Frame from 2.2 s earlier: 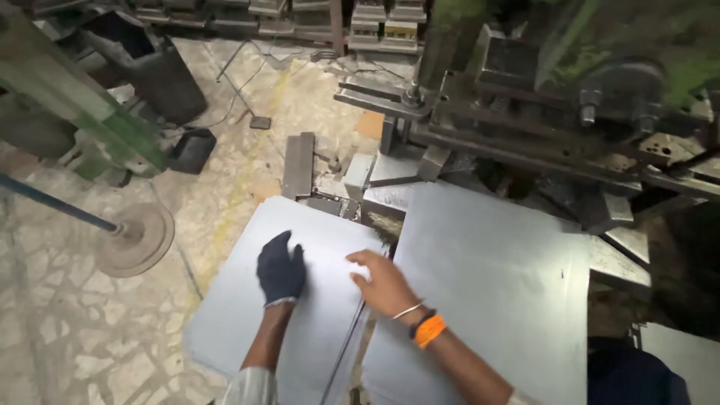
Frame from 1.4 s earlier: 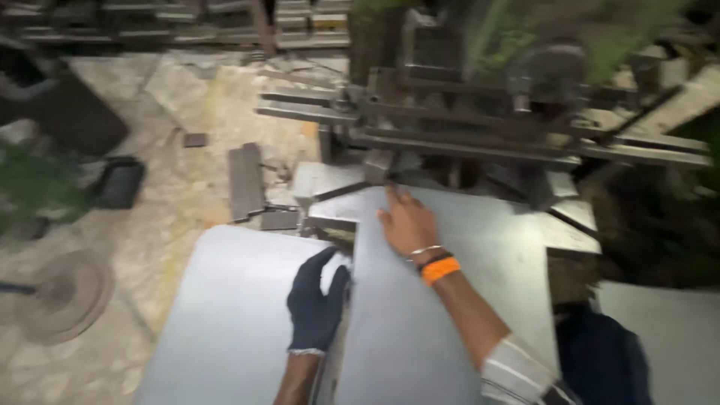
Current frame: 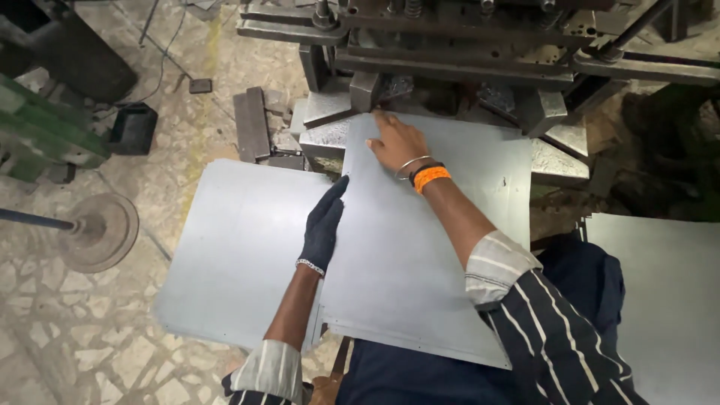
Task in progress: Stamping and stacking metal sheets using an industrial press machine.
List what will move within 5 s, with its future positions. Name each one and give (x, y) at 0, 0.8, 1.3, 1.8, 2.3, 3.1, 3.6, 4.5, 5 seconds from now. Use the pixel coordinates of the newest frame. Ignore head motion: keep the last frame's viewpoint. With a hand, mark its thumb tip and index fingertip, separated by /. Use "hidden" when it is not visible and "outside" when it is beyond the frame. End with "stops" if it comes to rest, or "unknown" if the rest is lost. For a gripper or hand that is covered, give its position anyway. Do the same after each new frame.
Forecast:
left hand: (341, 202)/(343, 181) (339, 204)/(340, 185) (340, 203)/(342, 184) (337, 201)/(339, 183) (338, 201)/(339, 181) (338, 202)/(338, 182) (339, 202)/(340, 184) (346, 209)/(348, 187) (308, 227)/(304, 213)
right hand: (372, 141)/(376, 113) (371, 145)/(372, 118) (372, 145)/(373, 117) (383, 165)/(376, 147) (379, 175)/(374, 158) (383, 179)/(376, 162) (467, 154)/(507, 138) (446, 144)/(468, 122) (361, 185)/(354, 162)

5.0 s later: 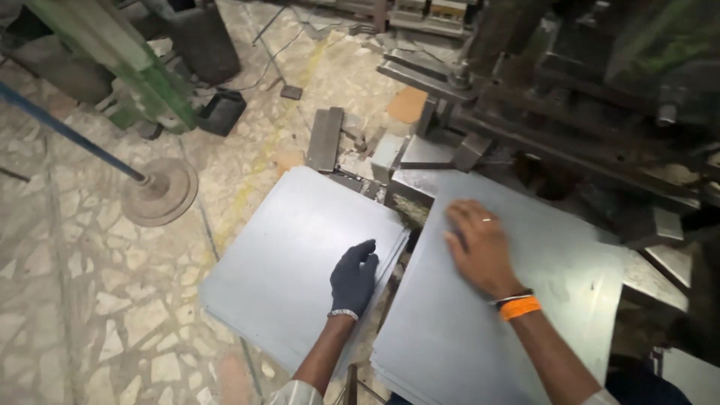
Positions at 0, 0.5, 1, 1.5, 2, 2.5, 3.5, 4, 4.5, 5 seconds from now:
grey metal sheet with notched corners: (302, 270) (305, 273) (301, 265) (295, 263) (296, 255) (354, 234) (470, 302) (400, 280) (405, 287) (417, 287)
left hand: (375, 257)/(374, 241) (279, 224)/(240, 216) (254, 227)/(238, 228) (247, 219)/(236, 224) (228, 202)/(219, 213) (265, 184)/(257, 194) (357, 247)/(356, 258) (312, 265)/(317, 242) (325, 243)/(318, 249) (343, 237)/(336, 240)
right hand: (445, 235)/(445, 211) (365, 280)/(369, 277) (373, 262)/(366, 259) (386, 271)/(387, 268) (363, 312)/(386, 275) (397, 361)/(396, 325) (590, 217)/(574, 230) (578, 287)/(577, 274) (587, 278)/(596, 286) outside/(601, 360)

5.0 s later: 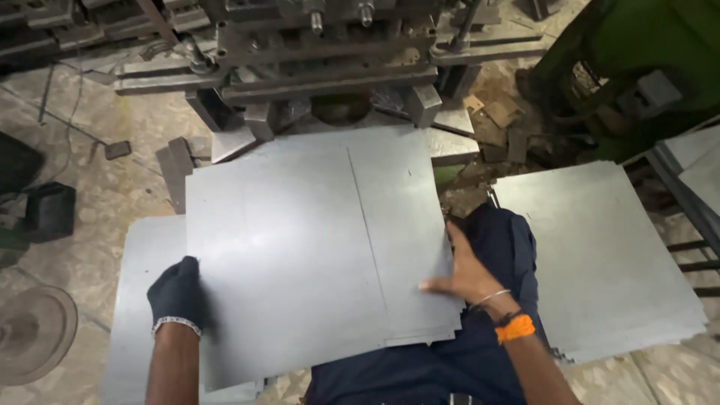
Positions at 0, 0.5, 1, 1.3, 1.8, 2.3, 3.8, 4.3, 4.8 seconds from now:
grey metal sheet with notched corners: (283, 261) (281, 256) (318, 252) (345, 230) (348, 176) (341, 144) (344, 140) (345, 164) (355, 248)
left hand: (188, 261)/(191, 267) (192, 253)/(194, 258) (219, 242)/(221, 244) (242, 228)/(246, 219) (255, 191)/(251, 171) (263, 139)/(250, 131) (266, 132)/(254, 131) (286, 160)/(259, 161) (273, 290)/(277, 269)
right hand: (424, 290)/(449, 224) (438, 335)/(448, 234) (420, 219)/(418, 210) (423, 210)/(421, 178) (440, 158)/(435, 138) (417, 112)/(419, 107) (414, 111)/(413, 103) (423, 143)/(420, 124) (435, 151)/(431, 133)

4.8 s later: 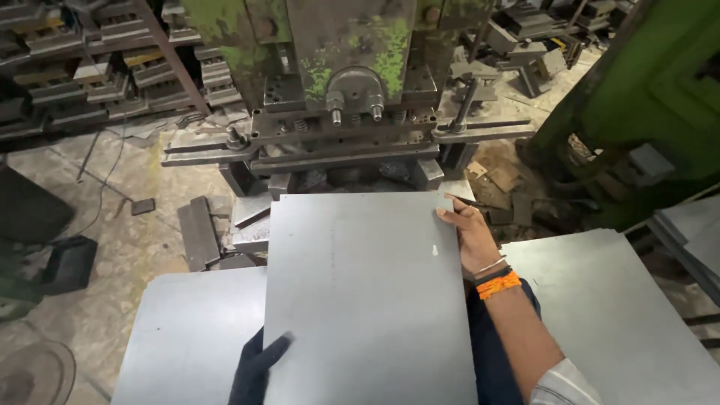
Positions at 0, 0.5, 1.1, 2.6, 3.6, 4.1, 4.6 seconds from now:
grey metal sheet with notched corners: (366, 304) (365, 298) (371, 309) (356, 307) (333, 303) (353, 302) (356, 301)
left hand: (285, 343)/(290, 323) (289, 346)/(294, 325) (288, 346)/(288, 324) (271, 324)/(271, 307) (261, 322)/(248, 305) (275, 318)/(260, 301) (285, 313)/(270, 296)
right hand: (440, 214)/(437, 197) (446, 191)/(440, 194) (439, 184)/(435, 194) (458, 351)/(450, 349) (455, 357)/(464, 336) (460, 390)/(474, 350) outside/(465, 348)

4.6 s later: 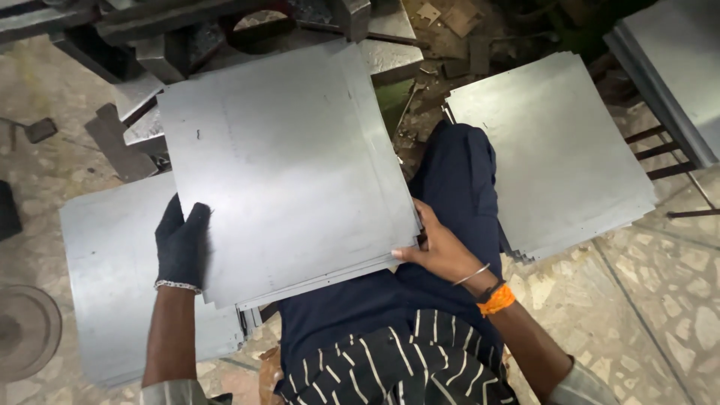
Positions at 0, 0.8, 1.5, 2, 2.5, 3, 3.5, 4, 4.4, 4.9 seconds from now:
grey metal sheet with notched corners: (281, 174) (279, 173) (279, 176) (285, 173) (254, 187) (232, 219) (212, 209) (274, 173) (228, 188) hidden
grey metal sheet with two keyhole slots: hidden hidden hidden hidden (379, 157) (354, 162) (370, 163) (521, 139) (373, 163) (315, 174)
left hand: (205, 204)/(185, 190) (206, 201)/(189, 188) (214, 210)/(191, 193) (211, 209)/(184, 195) (169, 210)/(165, 214) (156, 233)/(155, 256) (136, 229)/(135, 254) (186, 195)/(191, 211) (175, 172)/(152, 160) (235, 194)/(241, 189)
right hand: (390, 254)/(406, 196) (397, 254)/(405, 195) (419, 221)/(410, 202) (424, 204)/(410, 193) (410, 185)/(419, 147) (391, 187)/(400, 168) (450, 171)/(454, 165) (644, 171)/(656, 173) (490, 170)/(489, 162) (387, 67)/(376, 69)

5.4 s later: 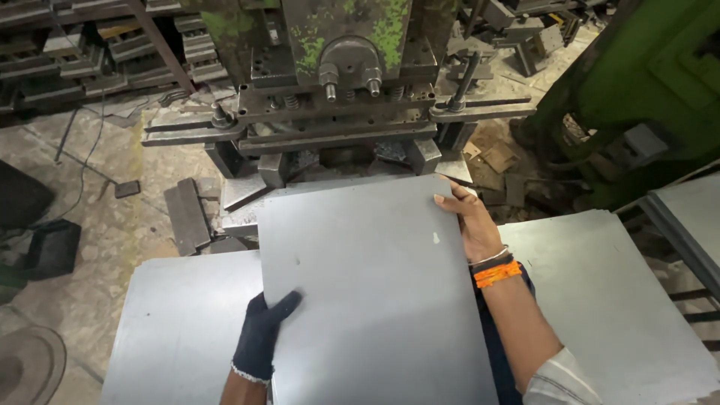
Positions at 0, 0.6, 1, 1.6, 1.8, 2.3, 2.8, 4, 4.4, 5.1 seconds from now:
grey metal sheet with two keyhole slots: (369, 298) (377, 304) (356, 290) (355, 282) (356, 284) (364, 303) (365, 285) (400, 255) stops
grey metal sheet with notched corners: (186, 332) (186, 332) (186, 332) (186, 332) (186, 332) (186, 332) (186, 332) (104, 371) (107, 373) outside
left hand: (294, 301)/(297, 294) (301, 291)/(299, 286) (292, 281)/(278, 271) (285, 267)/(281, 257) (287, 265)/(282, 257) (291, 265)/(288, 256) (301, 280)/(260, 250) (121, 335)/(86, 355) (87, 356)/(81, 372) (110, 319)/(121, 306)
right hand: (441, 202)/(435, 181) (443, 193)/(442, 180) (479, 310)/(474, 305) (485, 352)/(482, 346) (483, 358)/(480, 352) (456, 330)/(460, 328) (418, 261)/(446, 236) (238, 353)/(233, 337) (235, 346)/(232, 336) (313, 272)/(313, 259)

